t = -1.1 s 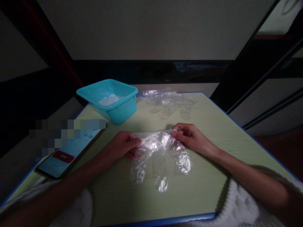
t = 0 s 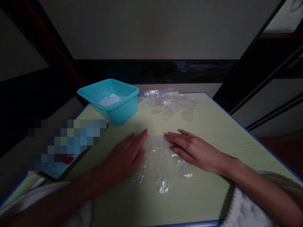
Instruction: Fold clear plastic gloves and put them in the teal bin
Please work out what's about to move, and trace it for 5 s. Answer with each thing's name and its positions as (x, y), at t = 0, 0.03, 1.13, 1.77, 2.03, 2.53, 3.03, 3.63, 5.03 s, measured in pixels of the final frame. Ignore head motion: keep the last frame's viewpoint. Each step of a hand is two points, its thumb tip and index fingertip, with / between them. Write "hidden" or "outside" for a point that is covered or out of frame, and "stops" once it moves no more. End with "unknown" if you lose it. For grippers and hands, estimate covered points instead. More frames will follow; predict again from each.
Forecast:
clear plastic glove: (160, 159) (160, 159) (159, 155) (156, 156) (147, 160) (147, 162) (148, 159) (150, 158) (159, 150)
left hand: (144, 149)/(150, 133) (144, 149)/(150, 133) (137, 143)/(143, 125) (138, 141)/(143, 128) (137, 139)/(142, 127) (139, 140)/(144, 127) (144, 143)/(149, 128) (146, 147)/(152, 136) (150, 167)/(157, 144)
right hand: (173, 149)/(163, 139) (173, 149)/(163, 138) (178, 143)/(170, 134) (180, 150)/(174, 143) (180, 172)/(170, 159) (181, 160)/(169, 152) (179, 168)/(168, 164) (174, 164)/(160, 147) (176, 169)/(163, 139)

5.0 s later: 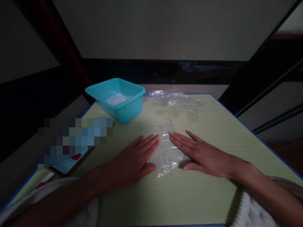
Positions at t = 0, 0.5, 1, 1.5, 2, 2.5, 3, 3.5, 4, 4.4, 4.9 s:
left hand: (155, 167)/(162, 144) (154, 159)/(160, 143) (149, 145)/(152, 132) (148, 146)/(150, 133) (148, 146)/(156, 135) (154, 159)/(167, 154) (156, 162)/(168, 159) (155, 163)/(166, 159) (155, 162)/(166, 158) (155, 161)/(165, 158) (144, 138)/(148, 134)
right hand: (181, 170)/(169, 139) (183, 173)/(167, 144) (176, 153)/(169, 129) (174, 151)/(169, 129) (193, 160)/(185, 156) (189, 160)/(196, 166) (188, 160)/(194, 166) (191, 159)/(194, 165) (189, 157)/(182, 157) (184, 149)/(173, 144) (184, 151)/(172, 146)

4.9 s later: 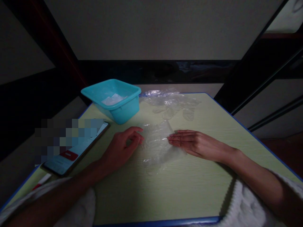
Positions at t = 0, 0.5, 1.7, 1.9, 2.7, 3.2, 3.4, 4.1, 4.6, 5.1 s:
clear plastic glove: (158, 145) (160, 145) (160, 137) (160, 137) (161, 136) (160, 137) (161, 137) (161, 139) (160, 138) (159, 137)
left hand: (140, 137)/(144, 133) (140, 141)/(146, 138) (141, 138)/(140, 130) (142, 140)/(139, 129) (143, 146)/(141, 127) (144, 146)/(144, 128) (145, 147)/(145, 129) (144, 137)/(144, 140) (143, 134)/(147, 133) (149, 137)/(155, 132)
right hand: (179, 148)/(168, 144) (184, 152)/(173, 149) (174, 132)/(174, 123) (175, 131)/(175, 122) (175, 131)/(176, 122) (176, 131)/(176, 122) (176, 132)/(175, 122) (177, 133)/(174, 122) (177, 132)/(175, 121) (167, 146)/(165, 128)

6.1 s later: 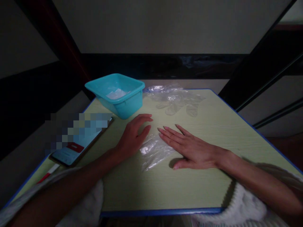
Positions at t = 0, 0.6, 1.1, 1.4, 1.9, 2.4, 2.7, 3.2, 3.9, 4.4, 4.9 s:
clear plastic glove: (157, 150) (168, 149) (161, 142) (161, 142) (163, 143) (162, 143) (161, 138) (163, 131) stops
left hand: (149, 126)/(153, 123) (174, 174)/(174, 143) (176, 179)/(173, 144) (177, 175)/(169, 141) (172, 170)/(161, 140) (166, 170)/(158, 141) (157, 152)/(151, 131) (152, 138)/(151, 121) (151, 136)/(151, 122) (149, 136)/(150, 122) (147, 134)/(149, 121)
right hand: (171, 170)/(159, 136) (177, 172)/(167, 132) (171, 170)/(165, 133) (169, 168)/(165, 133) (169, 167)/(165, 133) (168, 167)/(165, 133) (169, 158)/(170, 129) (171, 150)/(175, 125) stops

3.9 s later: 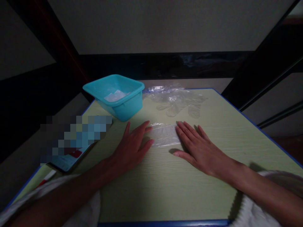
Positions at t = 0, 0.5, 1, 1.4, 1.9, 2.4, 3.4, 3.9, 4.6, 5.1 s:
clear plastic glove: (164, 134) (164, 135) (164, 134) (166, 134) (169, 135) (169, 135) (166, 137) (166, 139) stops
left hand: (151, 140)/(151, 125) (149, 139)/(150, 125) (147, 138)/(149, 123) (151, 144)/(158, 136) (154, 152)/(163, 152) (147, 138)/(153, 134) (158, 157)/(166, 157) (165, 163)/(164, 153) (161, 152)/(165, 152) (160, 155)/(164, 154)
right hand: (171, 154)/(175, 128) (173, 153)/(175, 127) (172, 153)/(176, 127) (177, 145)/(175, 124) (183, 128)/(179, 125) (186, 130)/(182, 131) (182, 151)/(186, 155) (182, 150)/(186, 155) (178, 159)/(173, 149) (178, 154)/(170, 149)

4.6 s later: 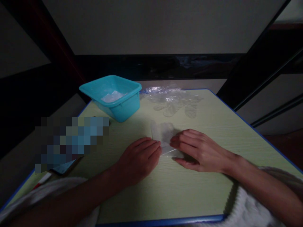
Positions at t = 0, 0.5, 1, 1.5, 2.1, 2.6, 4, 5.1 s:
left hand: (159, 152)/(162, 151) (158, 154)/(162, 154) (157, 154)/(162, 148) (155, 148)/(160, 146) (155, 141)/(151, 125) (152, 140)/(152, 127) (165, 162)/(164, 140) unknown
right hand: (175, 158)/(171, 148) (176, 153)/(168, 149) (176, 153)/(170, 151) (177, 152)/(174, 154) (169, 134)/(176, 138) (170, 132)/(173, 136) (159, 166)/(160, 132) (165, 165)/(163, 132)

